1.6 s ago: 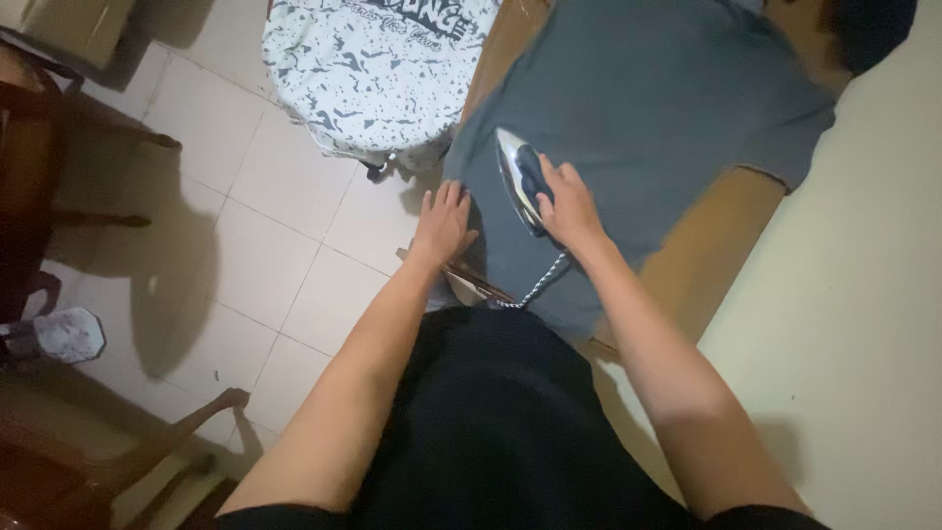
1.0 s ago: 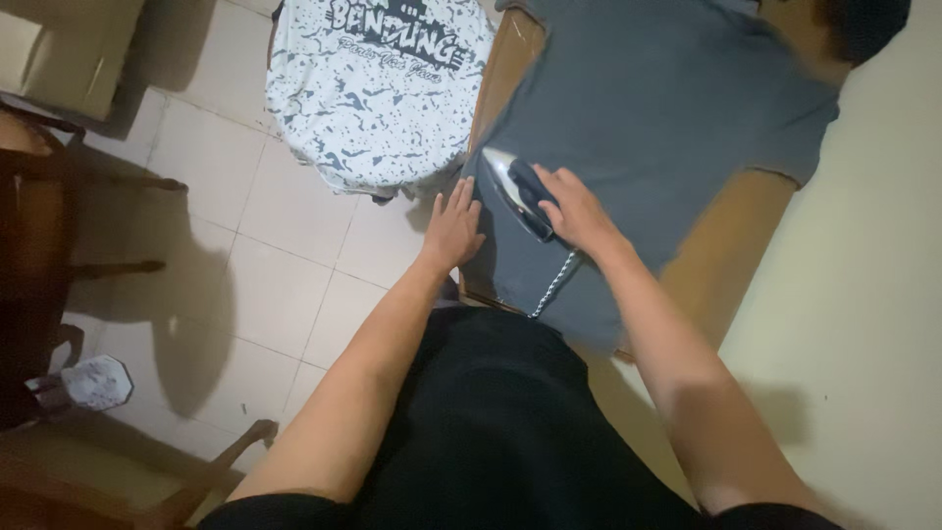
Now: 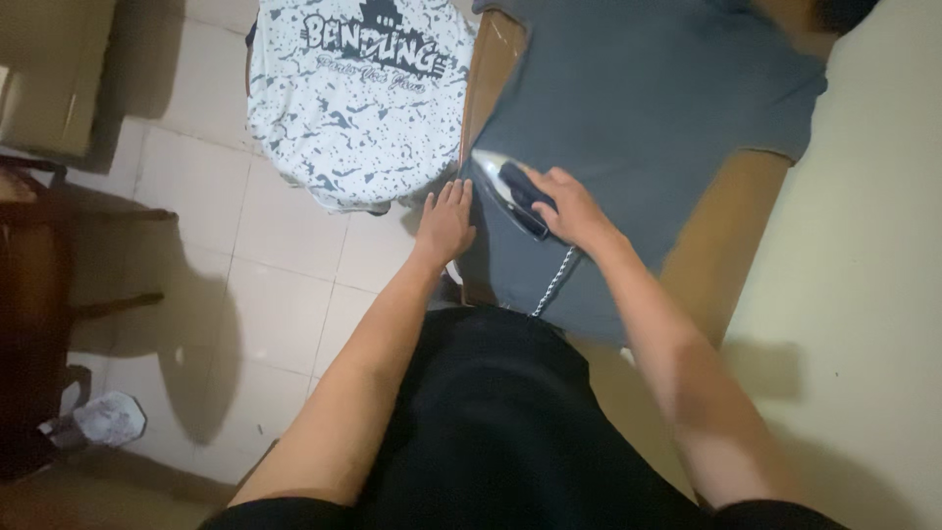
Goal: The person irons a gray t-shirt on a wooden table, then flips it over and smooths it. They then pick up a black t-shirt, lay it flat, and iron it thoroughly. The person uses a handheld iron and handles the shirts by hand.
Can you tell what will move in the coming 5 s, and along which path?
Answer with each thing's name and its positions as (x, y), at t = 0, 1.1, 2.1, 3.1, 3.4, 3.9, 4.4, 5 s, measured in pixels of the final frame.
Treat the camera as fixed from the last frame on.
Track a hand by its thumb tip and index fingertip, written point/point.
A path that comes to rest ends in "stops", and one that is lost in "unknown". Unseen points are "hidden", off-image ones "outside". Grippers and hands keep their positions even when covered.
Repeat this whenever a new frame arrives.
clothes iron: (515, 193) (530, 142) (516, 138) (535, 134) (525, 141) (542, 164) (582, 187) (584, 204)
left hand: (472, 229)/(465, 180) (464, 174)/(467, 147) (468, 128)/(484, 102) (468, 121)/(485, 96) (463, 144)/(495, 92) (474, 132)/(497, 96) (500, 153)/(526, 127) (567, 172)/(567, 153)
right hand: (534, 208)/(526, 170) (536, 165)/(556, 119) (509, 155)/(543, 130) (532, 150)/(569, 139) (517, 154)/(550, 153) (537, 173)/(575, 178) (579, 189)/(615, 199) (572, 208)/(630, 203)

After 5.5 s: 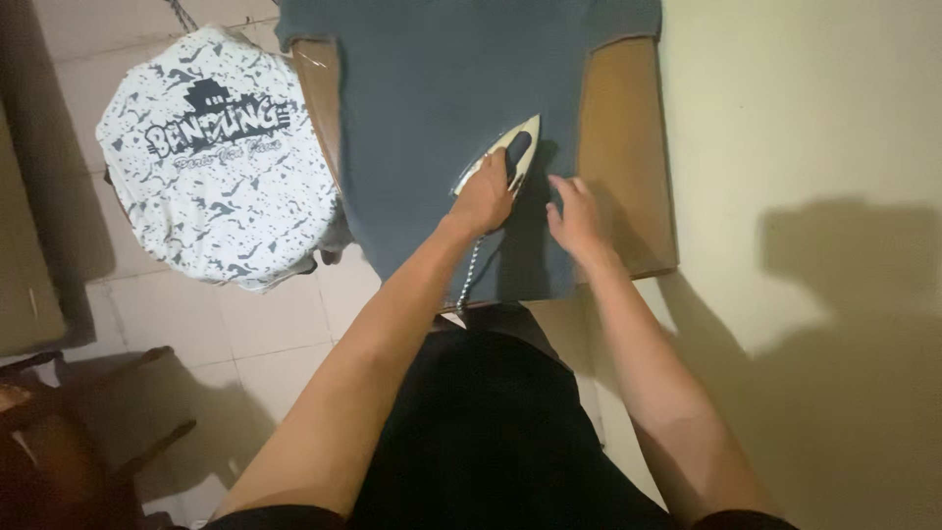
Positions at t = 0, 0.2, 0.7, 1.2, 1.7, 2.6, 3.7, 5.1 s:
clothes iron: (503, 162) (515, 166) (516, 172) (517, 176) (547, 186) (576, 195) (555, 184) (651, 172)
left hand: (505, 182)/(500, 148) (505, 187)/(504, 152) (505, 185)/(507, 154) (509, 192)/(515, 160) (517, 198)/(518, 171) (526, 205)/(527, 175) (520, 191)/(509, 170) (592, 178)/(596, 151)
right hand: (553, 206)/(553, 179) (557, 230)/(559, 195) (560, 219)/(562, 202) (570, 220)/(577, 204) (572, 196)/(585, 178) (566, 221)/(570, 211) (565, 195)/(571, 186) (590, 153)/(609, 143)

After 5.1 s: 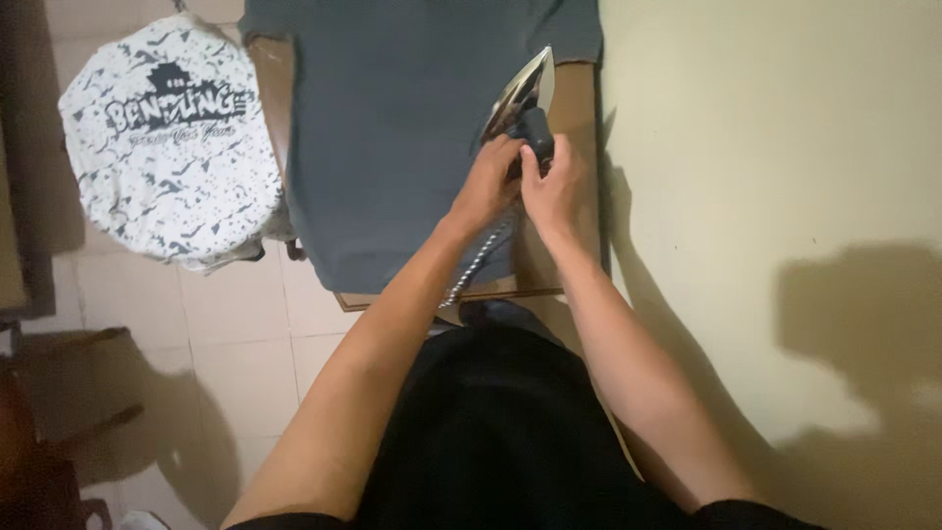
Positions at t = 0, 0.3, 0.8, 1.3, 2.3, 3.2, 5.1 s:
clothes iron: (523, 115) (555, 120) (573, 151) (604, 153) (632, 137) stops
gray t-shirt: (415, 110) (415, 110) (415, 110) (415, 110) (477, 138) (416, 65) outside
left hand: (525, 173)/(528, 146) (552, 178)/(565, 161) (555, 212)/(578, 190) (527, 242)/(532, 215) (456, 262)/(454, 237) (364, 183)/(356, 154) outside
right hand: (524, 150)/(543, 143) (565, 161)/(585, 152) (578, 196)/(600, 190) (598, 199)/(630, 189) (495, 295)/(504, 255) (396, 236)/(410, 156) outside

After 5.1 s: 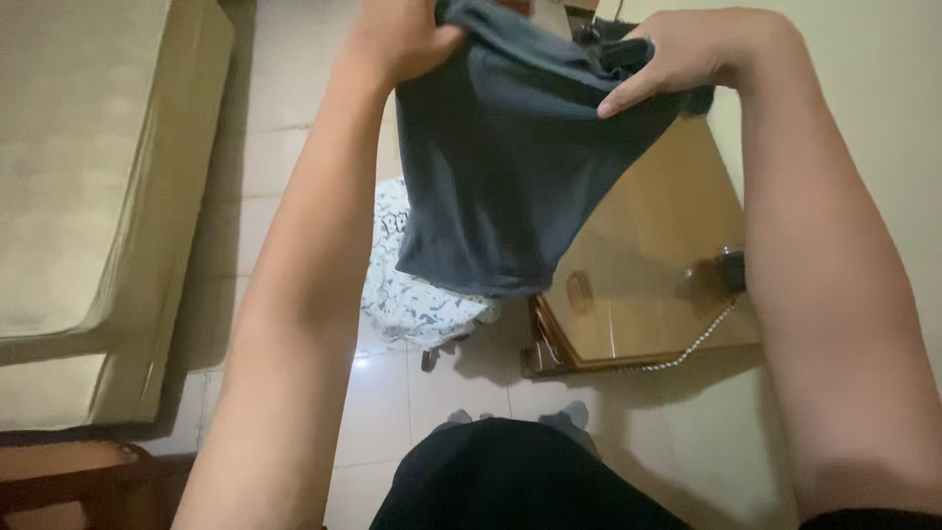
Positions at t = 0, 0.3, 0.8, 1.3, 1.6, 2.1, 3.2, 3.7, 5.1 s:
gray t-shirt: (508, 155) (501, 156) (467, 101) (451, 140) (439, 130) (384, 105) (432, 353) (417, 351) (427, 358)
left hand: (453, 34)/(447, 13) (432, 50)/(434, 26) (315, 9)/outside (282, 47)/(286, 51) (265, 26)/(276, 4) (255, 119)/(249, 98) (383, 438)/(384, 427) (402, 469)/(390, 446) (399, 299)/(384, 290)
right hand: (611, 97)/(632, 69) (623, 68)/(610, 44) outside outside outside (541, 67)/(538, 54) (552, 412)/(549, 405) (527, 452)/(526, 444) (446, 286)/(460, 273)

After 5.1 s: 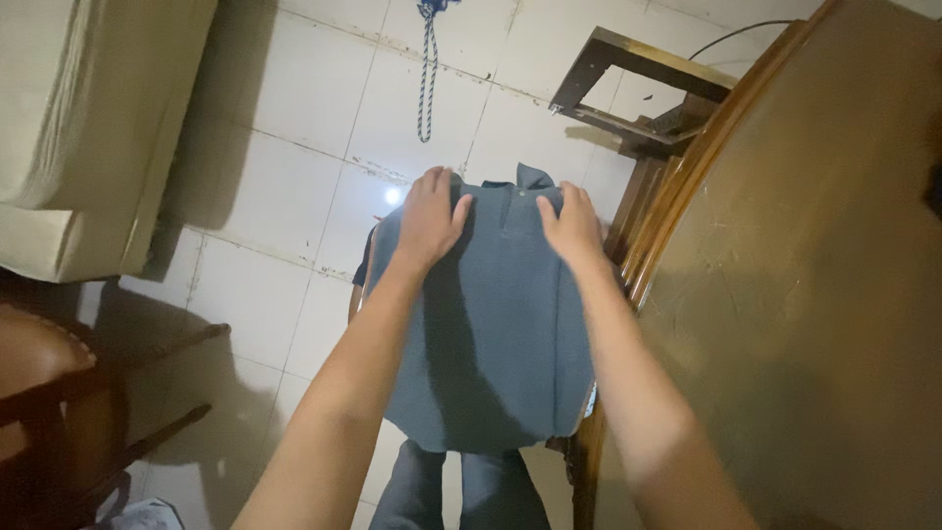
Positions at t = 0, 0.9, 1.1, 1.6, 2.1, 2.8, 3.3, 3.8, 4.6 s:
gray t-shirt: (486, 312) (504, 292) stops
left hand: (469, 199)/(449, 171) (480, 223)/(464, 178) (482, 244)/(465, 199) (471, 290)/(467, 248) (486, 315)/(467, 275) (473, 305)/(462, 261) (476, 304)/(464, 259) (529, 296)/(525, 254) (735, 296)/(748, 251)
right hand: (536, 200)/(559, 183) (505, 236)/(534, 194) (512, 245)/(547, 209) (542, 311)/(583, 289) (538, 316)/(585, 302) (534, 328)/(585, 308) (539, 307)/(592, 287) (555, 290)/(606, 267) (762, 284)/(802, 270)

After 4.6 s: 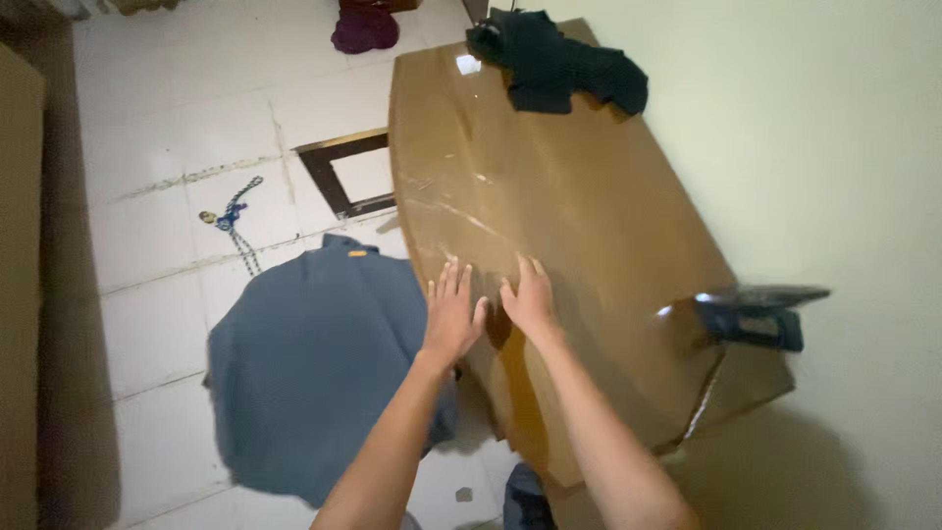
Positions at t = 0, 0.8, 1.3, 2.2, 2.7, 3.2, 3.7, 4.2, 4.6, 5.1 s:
black t-shirt: (577, 74) (577, 74) (577, 74) (601, 85) (585, 124) (588, 143) (596, 235) (559, 360) (573, 382) (561, 325)
left hand: (484, 302)/(465, 268) (535, 194)/(516, 160) (535, 181)/(523, 144) (528, 178)/(524, 143) (539, 185)/(540, 159) (549, 216)/(541, 194) (533, 225)/(524, 207) (556, 283)/(535, 246) (545, 309)/(521, 242) (552, 219)/(556, 187)
right hand: (505, 282)/(520, 255) (545, 186)/(558, 153) (531, 162)/(539, 134) (538, 171)/(541, 158) (562, 173)/(542, 172) (586, 168)/(579, 169) (642, 206)/(626, 187) (593, 282)/(603, 239) (578, 309)/(571, 261) (550, 344)/(553, 330)

